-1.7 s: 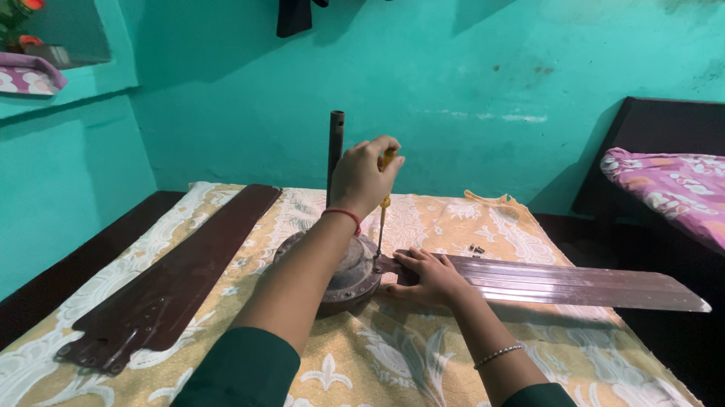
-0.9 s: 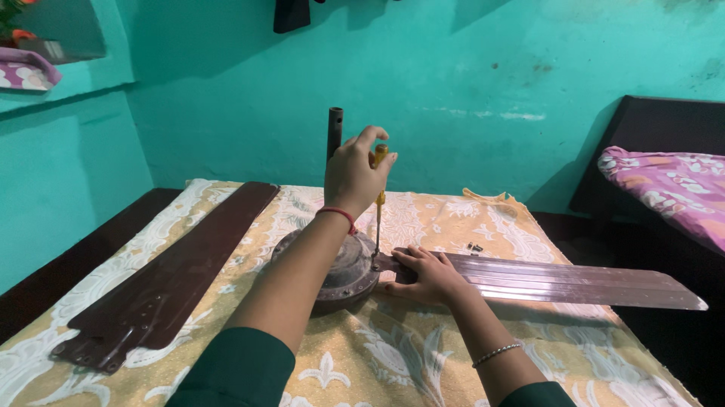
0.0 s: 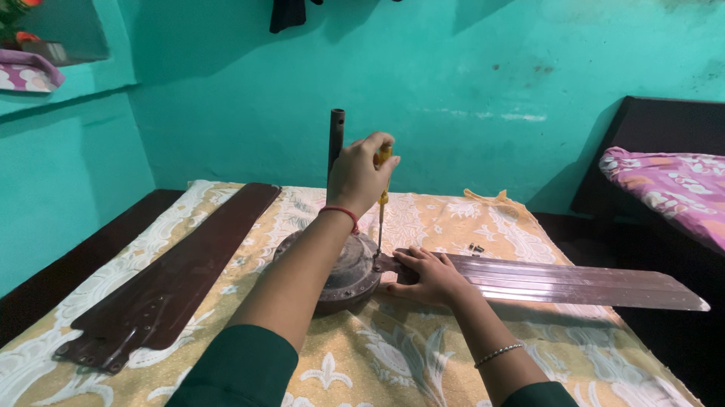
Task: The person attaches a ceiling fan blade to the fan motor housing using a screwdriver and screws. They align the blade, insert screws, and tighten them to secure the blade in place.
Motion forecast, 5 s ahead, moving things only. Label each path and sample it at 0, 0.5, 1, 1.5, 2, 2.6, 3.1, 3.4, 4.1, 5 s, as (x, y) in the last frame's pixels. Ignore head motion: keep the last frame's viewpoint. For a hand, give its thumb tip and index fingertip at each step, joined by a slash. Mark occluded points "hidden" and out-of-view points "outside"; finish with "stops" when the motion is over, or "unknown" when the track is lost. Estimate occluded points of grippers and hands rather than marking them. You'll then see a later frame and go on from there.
yellow-handled screwdriver: (383, 200) (384, 201) (384, 199) (385, 200) (383, 199) (387, 200) (386, 200) (382, 204) (374, 200) (338, 202)
small dark screw: (377, 257) (378, 257) (380, 255) (379, 254) (380, 254) (381, 254) (375, 254) (374, 255) (373, 254) (364, 248)
left hand: (398, 157)/(391, 141) (393, 158)/(387, 145) (395, 152)/(390, 146) (398, 153)/(391, 146) (393, 149)/(388, 144) (400, 150)/(400, 144) (403, 158)/(399, 143) (397, 161)/(393, 151) (383, 155)/(379, 144) (340, 191)/(336, 172)
right hand: (390, 292)/(396, 252) (391, 293)/(396, 253) (391, 292)/(398, 252) (391, 291)/(397, 251) (391, 292)/(398, 251) (391, 291)/(396, 250) (391, 292)/(397, 251) (392, 291)/(398, 250) (392, 293)/(398, 252) (372, 253)/(364, 250)

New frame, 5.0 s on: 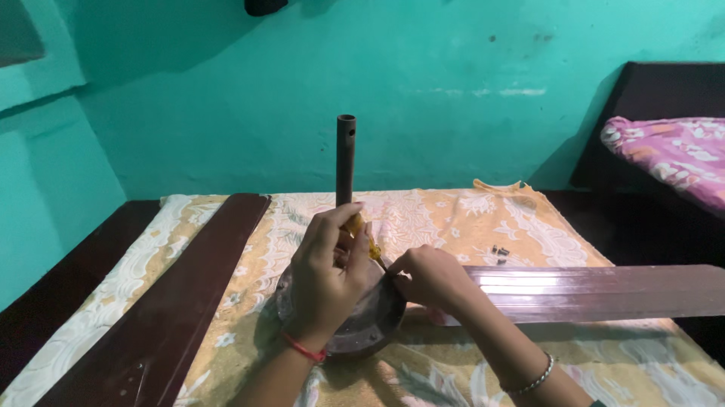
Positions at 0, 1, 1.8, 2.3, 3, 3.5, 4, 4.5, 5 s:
yellow-handled screwdriver: (368, 242) (428, 251) (475, 239) (462, 243) (463, 247) (461, 246) (451, 230) (413, 196) (404, 230)
small dark screw: (389, 274) (504, 240) (498, 252) hidden hidden hidden hidden hidden hidden
left hand: (368, 228)/(361, 204) (426, 276)/(414, 258) (475, 255)/(469, 238) (467, 257)/(455, 241) (469, 259)/(458, 243) (467, 258)/(457, 242) (459, 237)/(448, 221) (416, 194)/(401, 161) (406, 209)/(399, 173)
right hand: (400, 281)/(388, 276) (506, 237)/(505, 236) (504, 246)/(499, 244) (513, 271)/(495, 238) (503, 245)/(493, 238) (511, 268)/(506, 261) (503, 236)/(503, 231) (450, 318)/(435, 256) (453, 344)/(444, 264)

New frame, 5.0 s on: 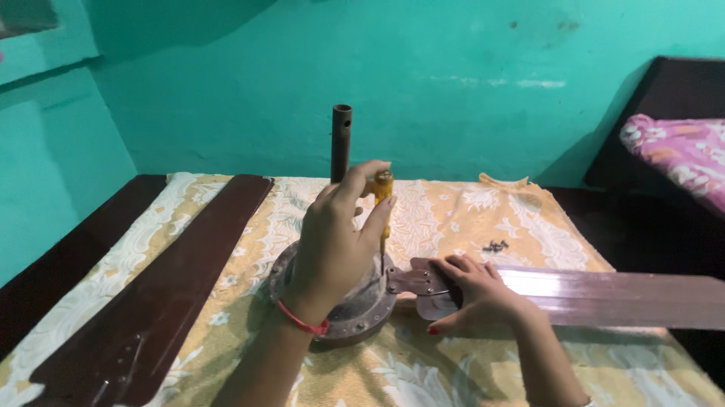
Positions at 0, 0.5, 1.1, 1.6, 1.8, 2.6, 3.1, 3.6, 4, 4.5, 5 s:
yellow-handled screwdriver: (384, 220) (389, 230) (397, 236) (400, 234) (398, 232) (407, 234) (392, 226) (389, 227) (402, 228) (392, 226) (391, 227)
left hand: (389, 200)/(382, 162) (395, 197)/(388, 166) (408, 206)/(399, 176) (413, 198)/(408, 174) (411, 187)/(407, 167) (431, 191)/(426, 167) (402, 186)/(397, 163) (408, 184)/(382, 173) (419, 188)/(405, 164) (406, 183)/(391, 161) (398, 184)/(400, 160)
right hand: (434, 336)/(434, 257) (441, 336)/(429, 259) (448, 340)/(424, 259) (448, 341)/(420, 262) (447, 339)/(416, 262) (432, 337)/(409, 264) stops

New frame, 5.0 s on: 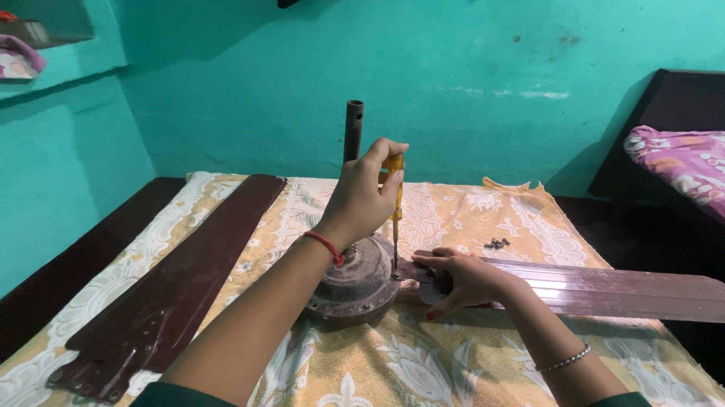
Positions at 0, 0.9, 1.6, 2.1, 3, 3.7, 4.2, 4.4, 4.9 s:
yellow-handled screwdriver: (395, 210) (397, 212) (397, 212) (398, 214) (400, 213) (398, 211) (408, 215) (411, 215) (403, 211)
left hand: (402, 171)/(405, 149) (401, 178)/(408, 156) (403, 177)/(410, 154) (403, 180)/(411, 158) (419, 180)/(418, 159) (416, 178)/(407, 151) (429, 166)/(425, 153) (431, 174)/(434, 147) (423, 164)/(422, 152)

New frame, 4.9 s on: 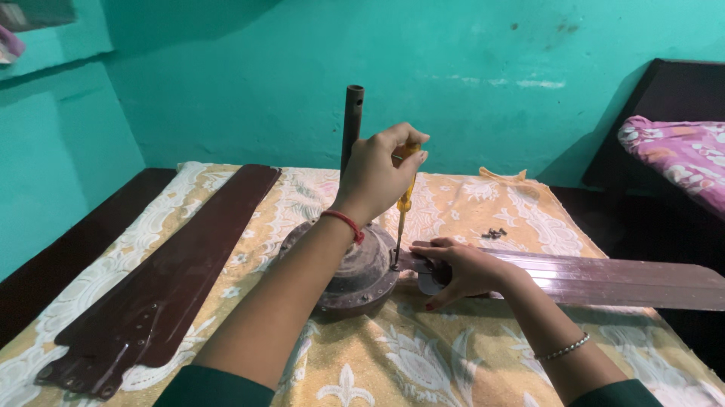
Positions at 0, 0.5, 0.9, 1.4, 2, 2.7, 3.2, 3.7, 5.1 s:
yellow-handled screwdriver: (404, 201) (410, 202) (408, 203) (410, 206) (420, 210) (410, 206) (412, 199) (414, 202) (414, 207)
left hand: (425, 153)/(424, 140) (433, 152)/(425, 142) (432, 151)/(420, 145) (436, 155)/(427, 145) (450, 153)/(453, 145) (433, 149)/(438, 133) (434, 157)/(436, 137) (437, 161)/(437, 143) (414, 203)/(413, 195)

